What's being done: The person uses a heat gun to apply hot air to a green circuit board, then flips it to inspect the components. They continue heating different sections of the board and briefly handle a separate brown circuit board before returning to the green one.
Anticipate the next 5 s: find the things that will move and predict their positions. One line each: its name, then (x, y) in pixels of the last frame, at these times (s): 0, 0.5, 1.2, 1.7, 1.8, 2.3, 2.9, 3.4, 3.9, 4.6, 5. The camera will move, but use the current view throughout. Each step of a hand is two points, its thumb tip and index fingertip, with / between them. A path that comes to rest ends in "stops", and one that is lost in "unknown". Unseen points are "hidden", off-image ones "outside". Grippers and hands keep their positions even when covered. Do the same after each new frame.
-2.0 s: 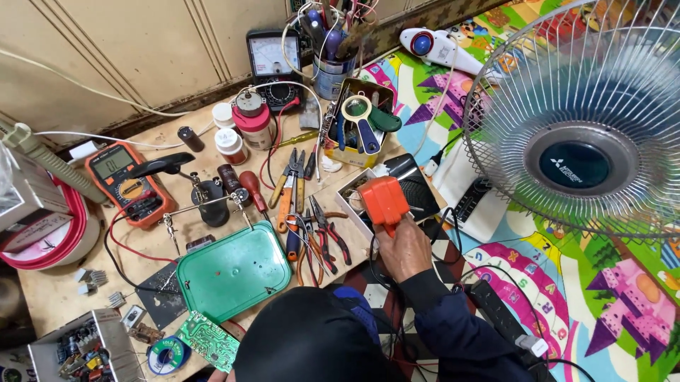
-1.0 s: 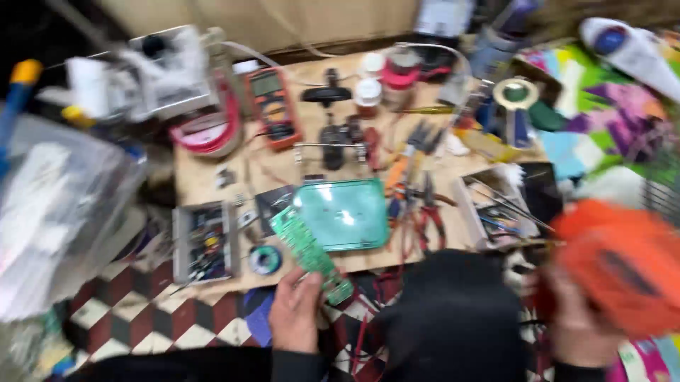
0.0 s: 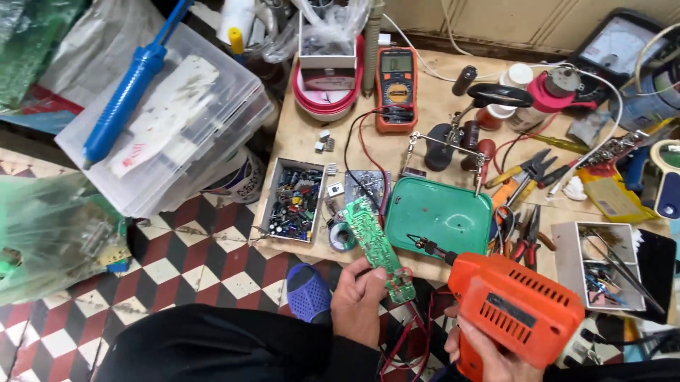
orange soldering gun: (513, 308) (459, 218) (414, 175) (413, 174) (413, 175) (411, 171) (406, 167) (404, 171) (393, 160) (382, 163) (383, 158)
long green circuit board: (377, 248) (358, 268) (375, 273) (380, 278) (380, 278) (382, 279) (382, 278) (382, 278) (353, 270) stops
left hand: (380, 270)/(375, 259) (363, 287)/(357, 276) (379, 296)/(375, 284) (385, 299)/(380, 290) (386, 299)/(381, 291) (385, 300)/(381, 291) (385, 299)/(381, 289) (385, 298)/(382, 290) (356, 291)/(354, 282) stops
right hand: (464, 311)/(457, 308) (425, 243)/(430, 225) (392, 201)/(401, 224) (391, 199)/(400, 223) (392, 199)/(399, 222) (390, 197)/(401, 219) (388, 194)/(404, 217) (383, 198)/(390, 220) (366, 172)/(370, 165) (356, 174)/(359, 172) (359, 171)/(363, 174)

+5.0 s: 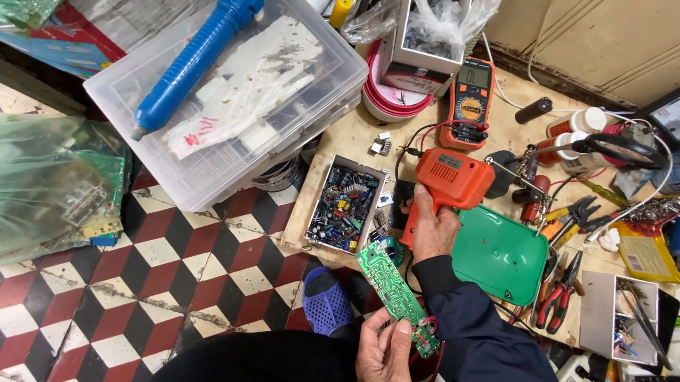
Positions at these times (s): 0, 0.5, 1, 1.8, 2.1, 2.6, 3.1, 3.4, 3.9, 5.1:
orange soldering gun: (450, 183) (445, 186) (475, 200) (466, 212) (466, 213) (465, 213) (461, 211) (459, 211) (458, 209) (543, 248)
right hand: (421, 191)/(420, 193) (417, 196)/(416, 196) (441, 212)/(437, 206) (439, 235)/(438, 258) (439, 237)/(439, 262) (437, 237)/(445, 266) (434, 236)/(436, 264) (432, 235)/(434, 262) (432, 233)/(436, 259) (512, 262)/(486, 271)

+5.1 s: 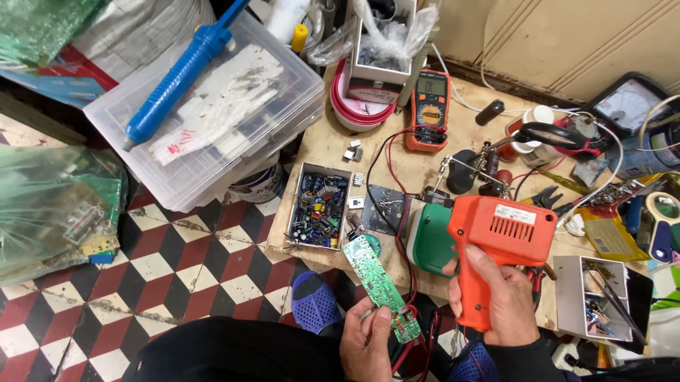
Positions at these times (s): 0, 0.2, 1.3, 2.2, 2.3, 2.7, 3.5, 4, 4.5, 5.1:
orange soldering gun: (497, 236) (509, 243) (427, 201) (554, 323) (570, 354) (579, 374) (561, 379) outside (561, 380) (537, 374)
long green circuit board: (380, 288) (381, 288) (376, 289) (395, 287) (402, 288) (411, 289) (412, 283) (420, 281) (408, 282) (411, 287)
left hand: (385, 310)/(378, 299) (385, 310)/(378, 298) (381, 310)/(375, 298) (399, 313)/(393, 298) (406, 315)/(400, 298) (411, 311)/(403, 295) (415, 312)/(402, 295) (422, 316)/(408, 297) (411, 310)/(402, 293) (410, 308)/(398, 294)
right hand: (471, 251)/(452, 262) (482, 258)/(459, 258) (405, 223)/(409, 248) (504, 330)/(492, 332) (512, 358)/(510, 334) (525, 375)/(528, 348) (511, 381)/(512, 356) outside/(524, 358) outside/(508, 364) (491, 381)/(492, 366)

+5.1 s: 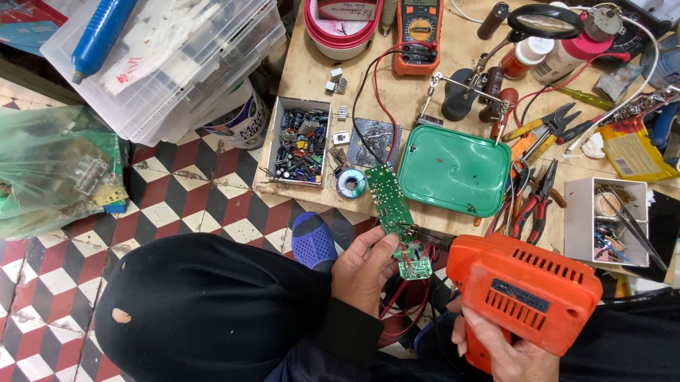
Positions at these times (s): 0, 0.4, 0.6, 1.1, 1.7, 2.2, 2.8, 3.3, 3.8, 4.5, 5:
orange soldering gun: (518, 295) (517, 293) (521, 293) (570, 216) (578, 239) (564, 243) (558, 244) (553, 244) (551, 241) (530, 225) (523, 224)
long green circuit board: (396, 220) (398, 225) (400, 226) (446, 250) (468, 264) (457, 265) (454, 265) (452, 267) (450, 266) (455, 273) (453, 275)
left hand: (392, 239)/(386, 229) (393, 240)/(391, 231) (393, 241)/(391, 231) (435, 280)/(431, 258) (453, 289)/(453, 271) (440, 270)/(442, 273) (443, 277)/(439, 268) (440, 277)/(437, 270) (429, 278)/(433, 267) (438, 281)/(439, 274) (436, 282)/(437, 278)
right hand: (469, 304)/(473, 290) (469, 301)/(475, 284) (474, 301)/(476, 284) (487, 232)/(480, 221) (482, 251)/(501, 241) (471, 255)/(499, 268) (468, 255)/(496, 267) (464, 257)/(495, 257) (466, 254)/(498, 250) (464, 250)/(472, 257) (458, 252)/(475, 268)

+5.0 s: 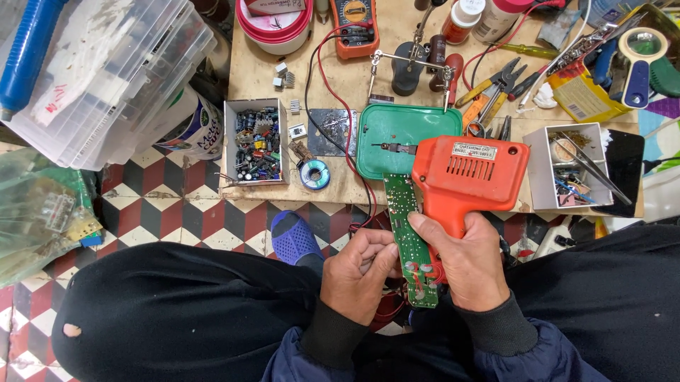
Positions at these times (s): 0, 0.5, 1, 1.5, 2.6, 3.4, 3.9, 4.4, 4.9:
orange soldering gun: (467, 178) (468, 179) (469, 180) (467, 181) (494, 260) (481, 257) (481, 255) (478, 254) (475, 250)
long green circuit board: (411, 240) (411, 241) (410, 241) (409, 235) (359, 188) stops
left hand: (396, 249)/(398, 245) (394, 250)/(397, 248) (393, 250)/(400, 245) (403, 261)/(396, 239) (360, 213)/(354, 201) (364, 215)/(356, 203) stops
right hand: (413, 217)/(430, 229) (414, 218)/(433, 232) (415, 217)/(429, 230) (417, 216)/(429, 216) (438, 274)/(445, 277) (429, 268)/(435, 279) (429, 270)/(440, 271) (427, 269)/(440, 268) (427, 267)/(438, 265)

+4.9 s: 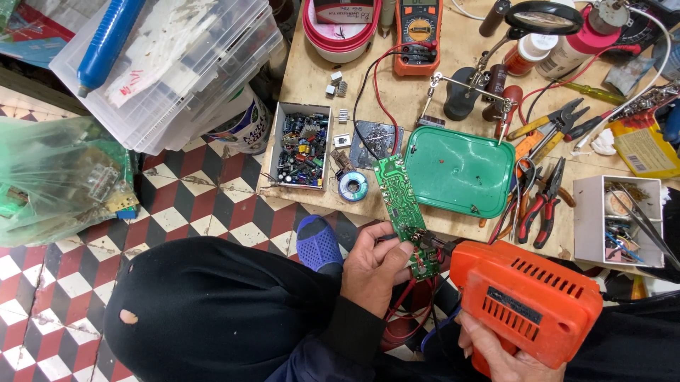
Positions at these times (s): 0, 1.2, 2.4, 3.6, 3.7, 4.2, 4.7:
orange soldering gun: (522, 302) (532, 309) (524, 308) (531, 307) (543, 311) (558, 307) (555, 308)
long green circuit board: (406, 216) (409, 219) (409, 220) (418, 227) (417, 226) (419, 226) (417, 221)
left hand: (405, 245)/(397, 230) (406, 246)/(399, 231) (409, 249)/(401, 232) (415, 253)/(408, 238) stops
right hand: (466, 310)/(478, 309) (473, 310)/(471, 312) (469, 315)/(478, 311) (471, 310)/(474, 311) (478, 309)/(476, 308) (489, 307)/(501, 303) (486, 310)/(488, 307)

